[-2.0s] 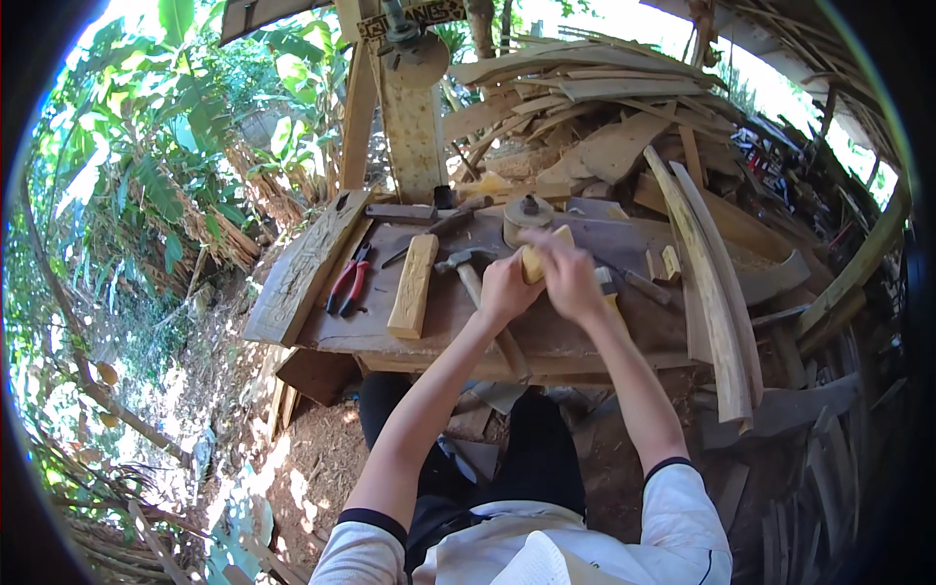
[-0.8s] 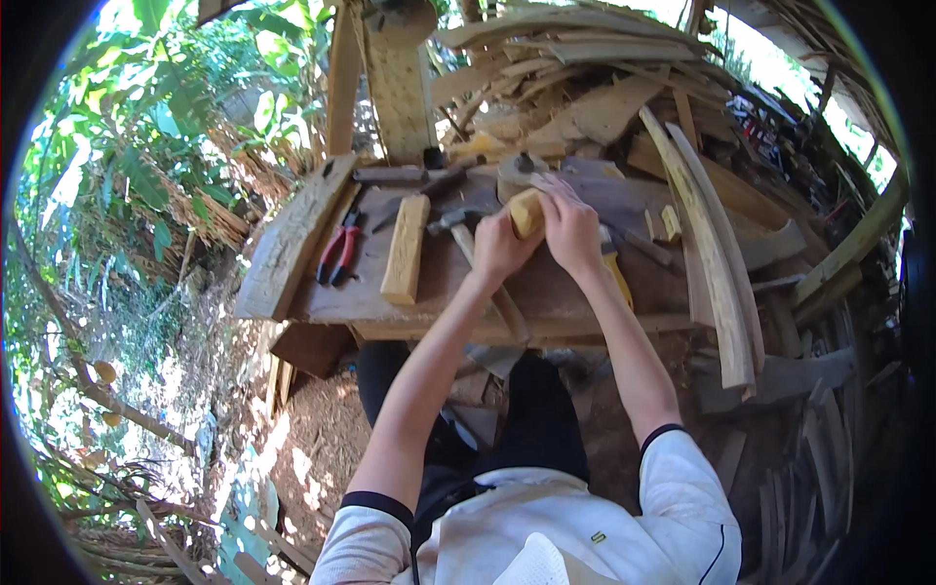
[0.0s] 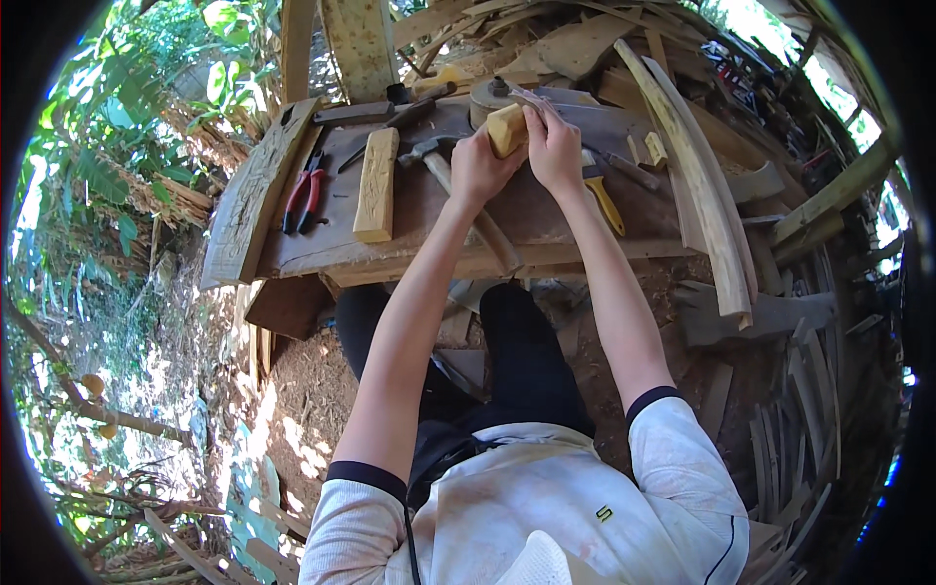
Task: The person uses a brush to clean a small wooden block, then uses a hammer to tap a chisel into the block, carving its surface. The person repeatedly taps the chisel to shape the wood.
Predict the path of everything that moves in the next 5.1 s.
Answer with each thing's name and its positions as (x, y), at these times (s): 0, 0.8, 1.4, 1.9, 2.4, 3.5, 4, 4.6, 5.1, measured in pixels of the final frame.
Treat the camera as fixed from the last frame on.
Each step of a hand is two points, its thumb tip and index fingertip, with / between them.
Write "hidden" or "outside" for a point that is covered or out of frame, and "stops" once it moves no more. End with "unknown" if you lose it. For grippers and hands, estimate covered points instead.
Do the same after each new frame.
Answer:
square wooden block: (507, 130) (506, 129) (521, 133) (513, 141) (486, 141) (481, 138) (486, 132) (507, 132) (501, 136)
round sandpaper disc: (528, 101) (528, 102) (545, 99) (541, 107) hidden (532, 134) (546, 133) (554, 134) (533, 119)
left hand: (530, 144)/(507, 124) (524, 141)/(507, 121) (534, 151)/(517, 128) (524, 157)/(506, 138) (508, 159)/(494, 139) (481, 133)/(467, 128) (470, 133)/(458, 125) (504, 155)/(489, 94) (521, 147)/(482, 127)
right hand: (528, 106)/(522, 94) (525, 106)/(519, 91) (546, 121)/(536, 105) (530, 120)/(521, 104) (519, 125)/(506, 110) (535, 125)/(521, 128) (523, 136)/(520, 121) (520, 149)/(526, 120) (541, 127)/(533, 106)

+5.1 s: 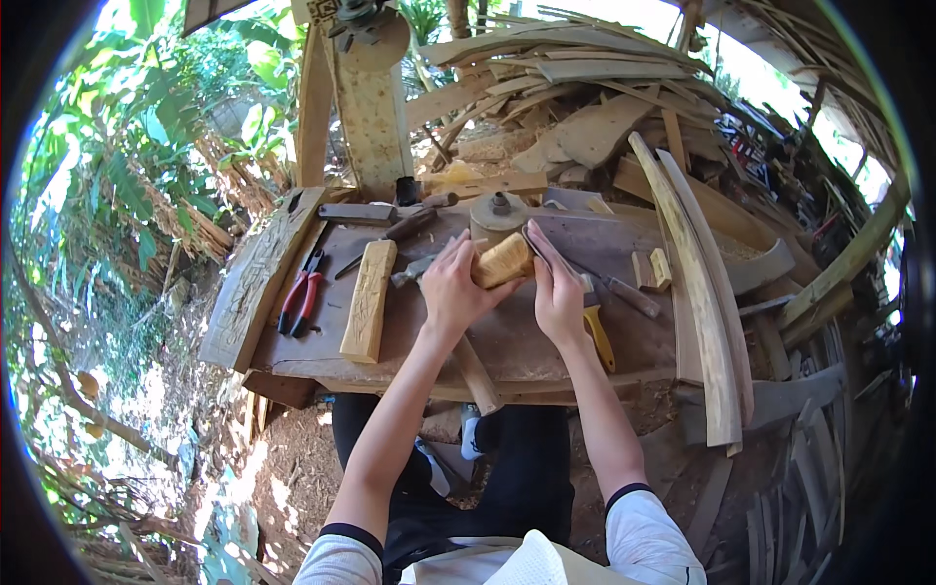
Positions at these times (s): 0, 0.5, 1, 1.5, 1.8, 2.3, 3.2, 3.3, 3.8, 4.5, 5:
square wooden block: (502, 262) (512, 260) (525, 266) (529, 265) (544, 275) (536, 268) (538, 285) (536, 282) (524, 299) (529, 320) (513, 304)
round sandpaper disc: (535, 247) (545, 237) (562, 247) (567, 248) (572, 250) (572, 252) (578, 272) (576, 270) (560, 266) (575, 291) (575, 294)
left hand: (521, 274)/(483, 252) (522, 278)/(486, 269) (529, 285)/(496, 273) (535, 286)/(503, 273) (536, 289)/(509, 272) (535, 285)/(503, 272) (536, 299)/(515, 275) (534, 299)/(515, 272) (515, 324)/(512, 276) (518, 357)/(522, 296) (516, 363)/(506, 305)
right hand: (543, 257)/(536, 233) (540, 242)/(531, 226) (562, 247)/(551, 238) (570, 243)/(560, 242) (576, 245)/(564, 242) (576, 244)/(564, 243) (577, 271)/(572, 258) (576, 267)/(569, 255) (571, 258)/(568, 254) (579, 290)/(591, 277) (577, 304)/(599, 286)

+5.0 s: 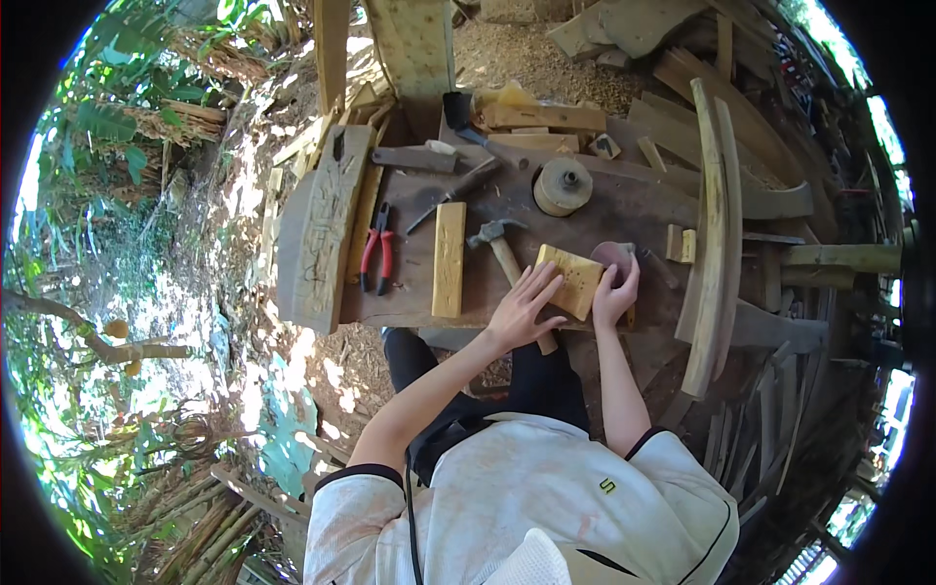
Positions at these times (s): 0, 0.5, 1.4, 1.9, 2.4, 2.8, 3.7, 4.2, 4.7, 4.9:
round sandpaper disc: (613, 260) (622, 269) (616, 270) (609, 271) (622, 279) stops
claw hammer with wooden handle: (510, 268) (510, 268) (510, 268) (510, 268) (510, 268) (511, 273) (616, 305) (656, 353) (646, 338) (635, 319)
left hand: (562, 318)/(560, 275) (388, 334)/(387, 328) (343, 342)/(347, 344) (376, 298)/(364, 287) (414, 283)/(384, 264) (418, 297)/(394, 267) (421, 280)/(399, 272) (402, 250)/(403, 242) (411, 258)/(404, 252) (428, 254)/(422, 249)
right hand: (612, 264)/(632, 251) (606, 277)/(638, 259) (597, 298)/(629, 265) (589, 302)/(614, 267) (577, 296)/(583, 292) (510, 333)/(535, 311) (586, 335)/(585, 336) (620, 366)/(615, 366) (612, 358)/(609, 358) (604, 347)/(603, 342)

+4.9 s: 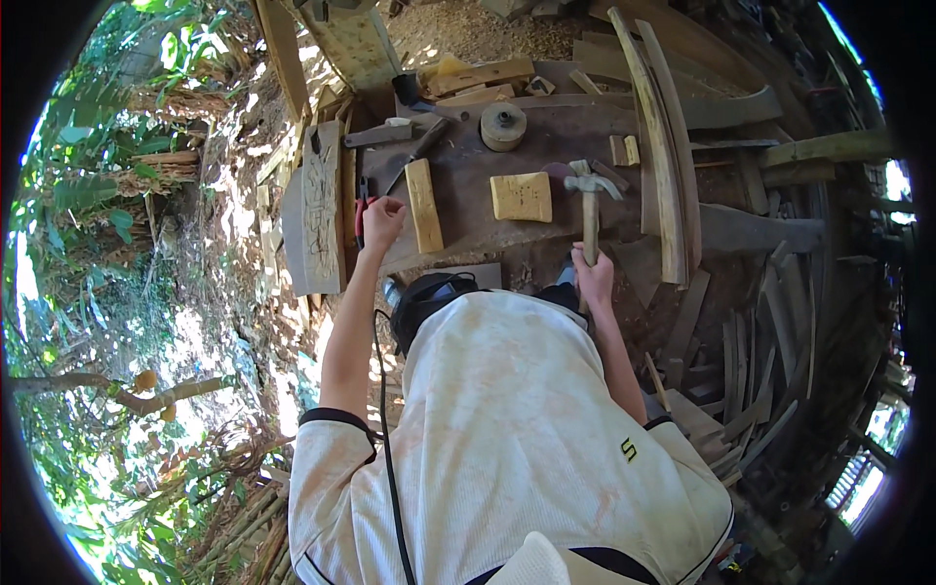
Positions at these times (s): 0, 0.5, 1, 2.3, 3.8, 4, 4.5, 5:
square wooden block: (522, 197) (522, 197) (522, 197) (500, 211) (479, 218) stops
round sandpaper disc: (557, 177) (557, 177) (557, 177) (557, 177) (511, 256) (509, 257) (499, 256) (505, 240)
claw hammer with wooden handle: (591, 216) (518, 182) (486, 229) (502, 202) (522, 204) (523, 204) (519, 209) (537, 229)
left hand: (405, 208)/(400, 205) (449, 199)/(454, 192) (362, 230)/(360, 223) (489, 228)/(483, 224) (464, 214)/(461, 208) stops
right hand: (573, 248)/(572, 246) (529, 215)/(533, 190) (522, 242)/(514, 224) (520, 229)/(520, 206) (513, 234)/(514, 232) (513, 235)/(513, 234) (509, 239)/(510, 238) (523, 251)/(518, 254)

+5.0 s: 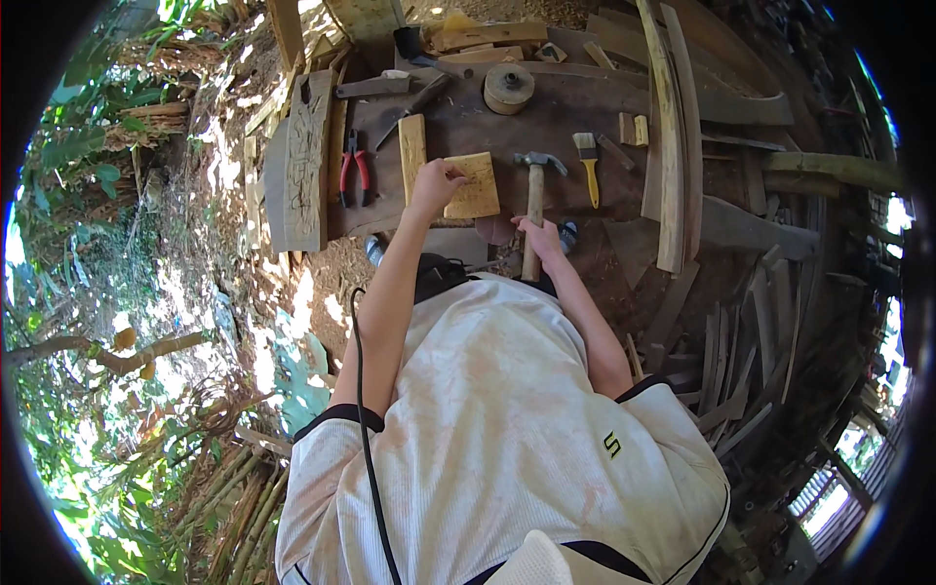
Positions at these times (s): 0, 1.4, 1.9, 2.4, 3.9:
claw hammer with wooden handle: (535, 200) (552, 178) (533, 173) (502, 194) (500, 196)
right hand: (518, 220)/(512, 224) (530, 200)/(526, 196) (523, 201)/(519, 206) (512, 217)/(524, 225) (509, 220)/(521, 227)

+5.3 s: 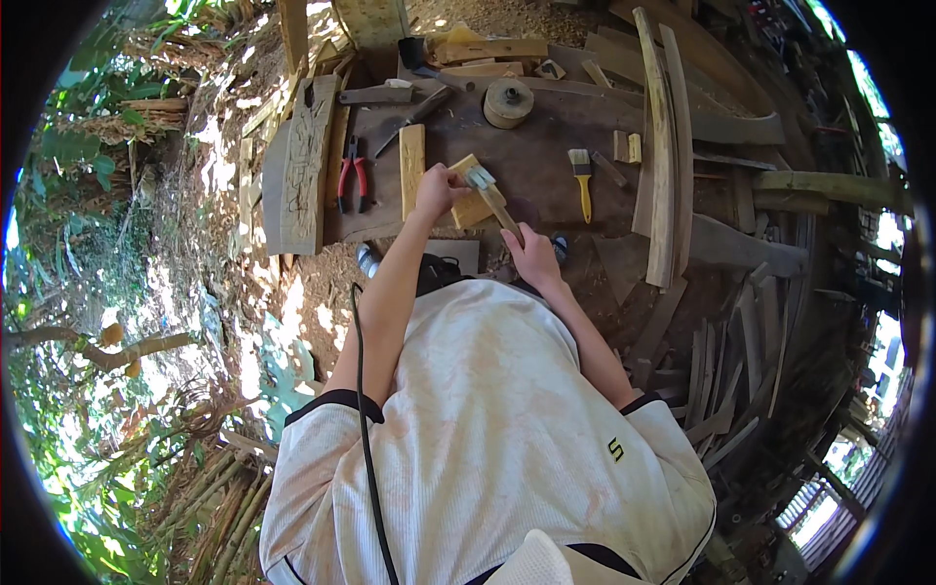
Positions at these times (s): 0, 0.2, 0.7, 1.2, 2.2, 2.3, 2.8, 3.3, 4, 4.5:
claw hammer with wooden handle: (497, 206) (498, 207) (499, 208) (499, 208) (506, 209) (506, 207) (508, 208) (508, 206) (536, 239) (514, 198)
left hand: (469, 193)/(459, 188) (469, 194)/(459, 187) (469, 195)/(460, 188) (469, 194)/(461, 188) (467, 193)/(459, 182) (467, 200)/(457, 185) (390, 350)/(391, 329) (403, 201)/(402, 192) (465, 194)/(465, 188) (467, 191)/(462, 189)
right hand: (504, 232)/(516, 239) (503, 232)/(515, 240) (505, 236)/(516, 241) (504, 233)/(516, 240) (511, 233)/(515, 235) (511, 233)/(516, 235) (512, 235)/(517, 238) (512, 233)/(521, 236) (539, 264)/(544, 272) (511, 217)/(510, 229)

